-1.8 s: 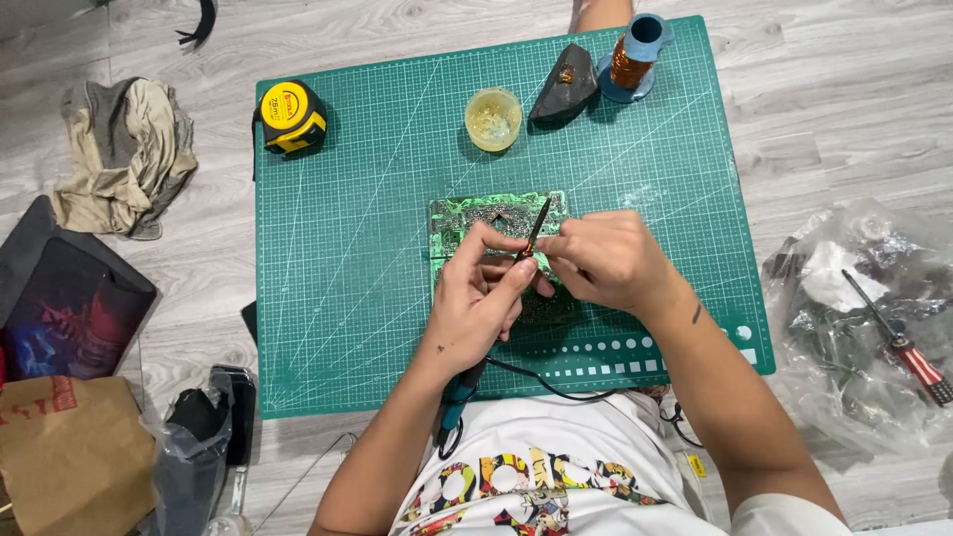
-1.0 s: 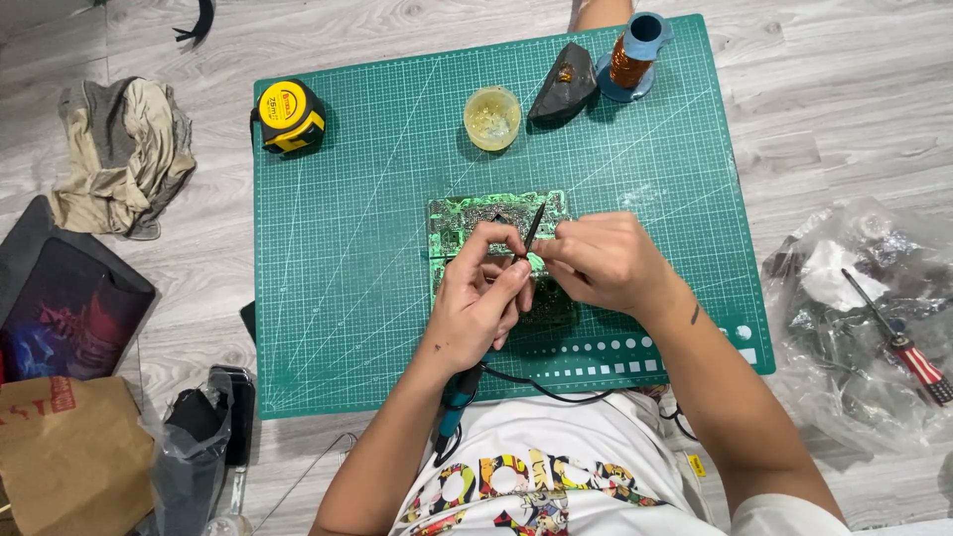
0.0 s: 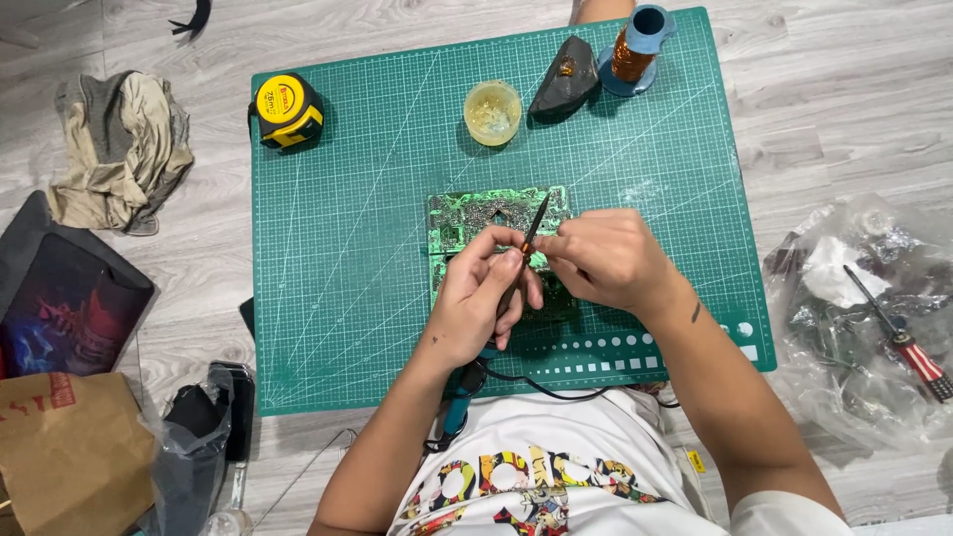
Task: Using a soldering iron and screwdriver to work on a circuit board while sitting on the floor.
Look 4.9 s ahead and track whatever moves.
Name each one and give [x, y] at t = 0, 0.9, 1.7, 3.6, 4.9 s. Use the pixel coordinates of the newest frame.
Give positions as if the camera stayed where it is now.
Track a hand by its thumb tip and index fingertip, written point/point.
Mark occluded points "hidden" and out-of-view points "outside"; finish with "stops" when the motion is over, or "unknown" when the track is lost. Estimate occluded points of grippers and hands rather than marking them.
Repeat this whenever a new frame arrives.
teal-handled soldering iron: [493, 325] [491, 322] [419, 274] [412, 270] [519, 334]
left hand: [509, 248]/[530, 246] [516, 251]/[522, 249] [316, 177]/[340, 178] [376, 182]/[369, 189] [536, 329]/[541, 302]
right hand: [543, 235]/[536, 245] [536, 246]/[532, 249] [491, 414]/[494, 417] [914, 348]/[906, 347] [565, 314]/[576, 302]

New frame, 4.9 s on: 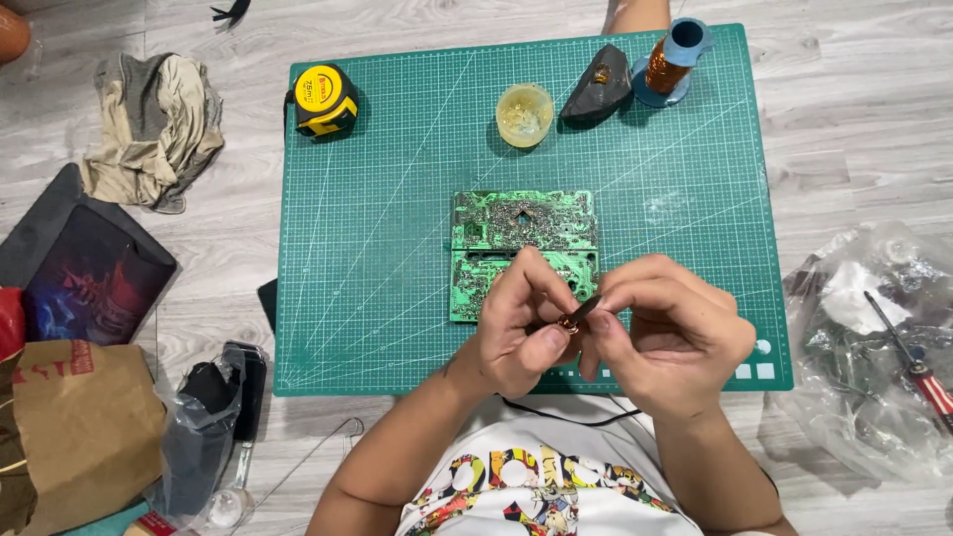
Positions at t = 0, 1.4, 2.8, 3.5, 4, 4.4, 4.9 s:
teal-handled soldering iron: [542, 337] [507, 278] [581, 281] [595, 274] [611, 282] [623, 291] [618, 282]
left hand: [558, 332]/[566, 306] [463, 191]/[483, 163] [496, 234]/[503, 226] [519, 242]/[520, 233] [533, 285]/[530, 258] [554, 305]/[544, 285] [566, 288]/[563, 269]
right hand: [590, 319]/[602, 308] [526, 324]/[547, 273] [613, 310]/[612, 280] [625, 291]/[614, 258] [641, 298]/[643, 275] [643, 292]/[654, 268] [615, 306]/[637, 261]

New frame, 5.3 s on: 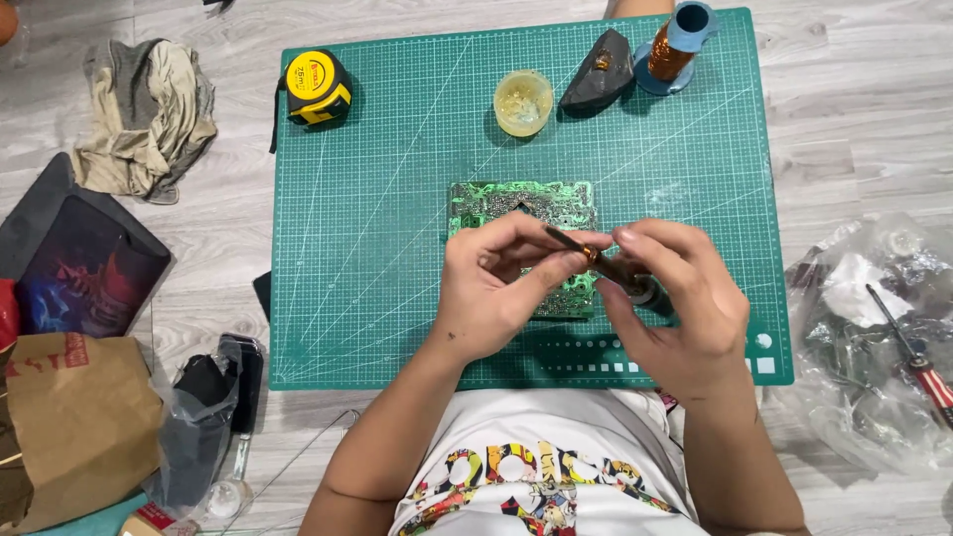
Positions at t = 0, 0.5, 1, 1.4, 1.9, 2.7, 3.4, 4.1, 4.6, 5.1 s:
teal-handled soldering iron: [627, 280] [619, 271] [619, 271] [614, 298] [616, 307] [635, 277] [622, 284] [626, 283] [630, 282] [619, 286]
left hand: [577, 266]/[568, 256] [562, 225]/[566, 217] [562, 244]/[563, 233] [548, 286]/[544, 264] [551, 307]/[542, 288] [559, 263]/[583, 227] [569, 311]/[594, 223] [596, 289]/[594, 239] [587, 290]/[585, 258] [558, 291]/[557, 267]
right hand: [604, 280]/[623, 234] [597, 267]/[605, 212] [596, 268]/[609, 230] [587, 292]/[585, 290] [589, 308]/[591, 308] [621, 272]/[622, 233] [620, 275]/[617, 232] [607, 281]/[623, 227] [614, 273]/[628, 243] [605, 287]/[609, 264]

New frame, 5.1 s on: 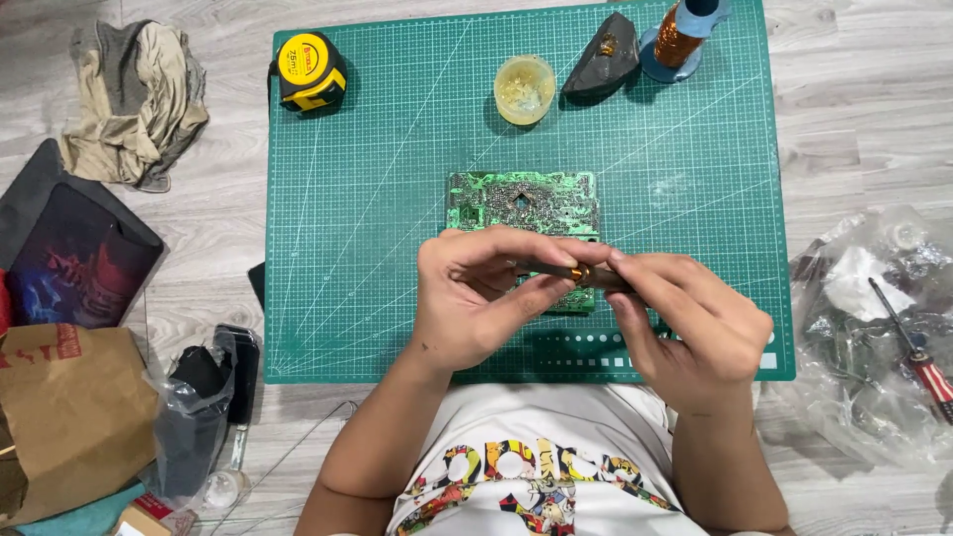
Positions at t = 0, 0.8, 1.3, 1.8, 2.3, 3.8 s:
teal-handled soldering iron: [628, 287] [634, 273] [633, 267] [634, 267] [637, 260] [629, 269]
left hand: [564, 293]/[563, 269] [564, 264]/[579, 238] [573, 254]/[582, 225] [582, 256]/[588, 222] [588, 240]/[582, 205] [604, 237]/[604, 195]
right hand: [612, 286]/[618, 262] [615, 266]/[626, 247] [620, 260]/[622, 244] [608, 259]/[626, 242] [615, 269]/[636, 217] [646, 214]/[645, 192]

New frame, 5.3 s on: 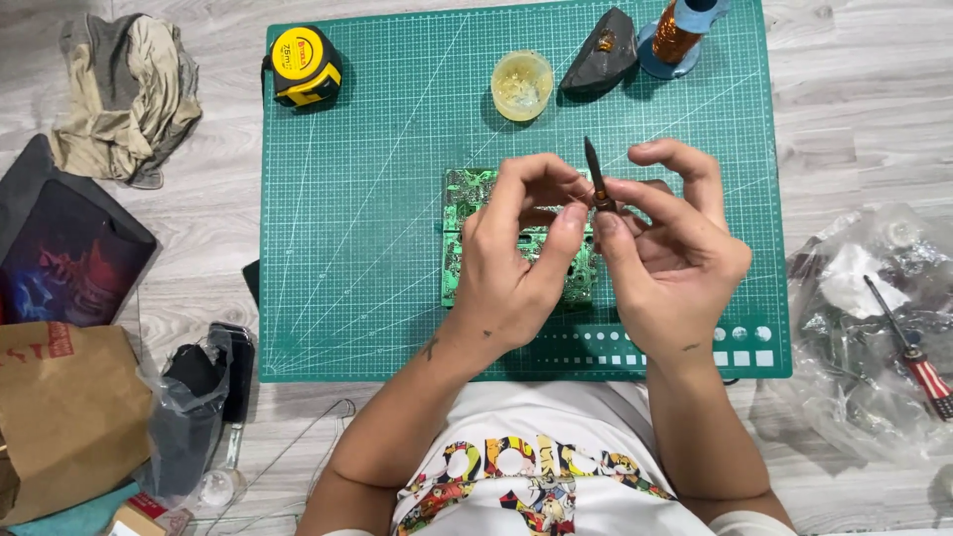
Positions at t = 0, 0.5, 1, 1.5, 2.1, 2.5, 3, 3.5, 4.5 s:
teal-handled soldering iron: [619, 238] [622, 257] [625, 254] [625, 255] [606, 254] [609, 277] [610, 263] stops
left hand: [579, 215]/[576, 178] [577, 211]/[586, 201] [581, 222]/[584, 199] [577, 221]/[582, 200] [566, 211]/[575, 192] [576, 220]/[587, 209] stops
right hand: [601, 216]/[606, 184] [596, 238]/[602, 207] [596, 230]/[602, 201] [593, 235]/[622, 180] [590, 235]/[603, 193] [605, 216]/[601, 208] [593, 235]/[597, 209] [594, 244]/[609, 218] [595, 242]/[612, 228]

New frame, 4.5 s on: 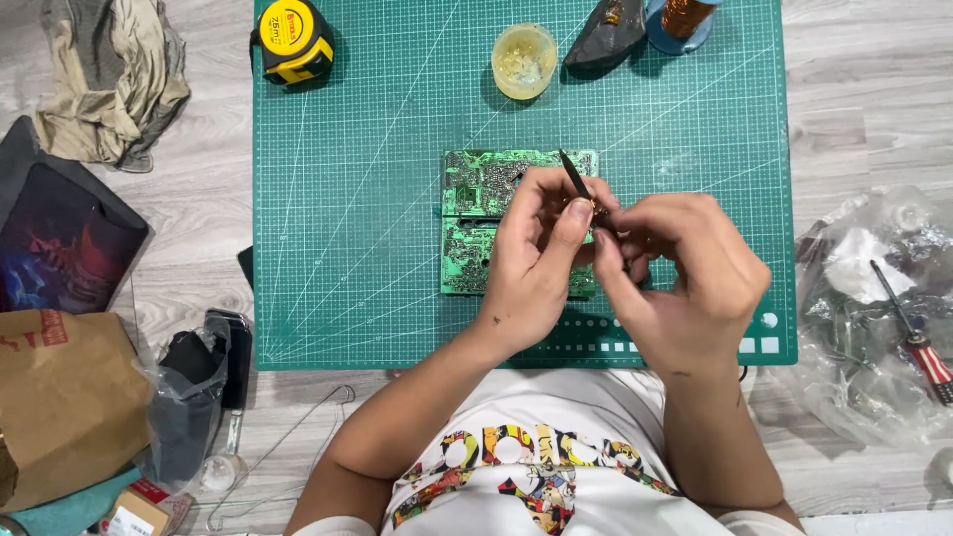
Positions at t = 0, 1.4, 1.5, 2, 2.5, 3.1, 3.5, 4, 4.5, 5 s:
teal-handled soldering iron: [618, 250] [605, 265] [604, 264] [608, 256] [606, 256] [615, 266] [619, 268] [617, 274] [617, 280] [608, 282]
left hand: [587, 210]/[590, 197] [575, 211]/[585, 191] [575, 208]/[583, 192] [579, 211]/[584, 190] [578, 212]/[583, 191] [592, 219]/[596, 201] [594, 225]/[606, 202] [589, 222]/[597, 205] [591, 233]/[596, 218] [582, 232]/[579, 225]
right hand: [600, 233]/[620, 218] [603, 218]/[599, 196] [604, 220]/[603, 204] [611, 225]/[611, 212] [602, 226]/[615, 205] [622, 200]/[632, 197] [622, 198]/[636, 196] [624, 210]/[635, 200] [619, 222]/[628, 216] [613, 231]/[620, 217]

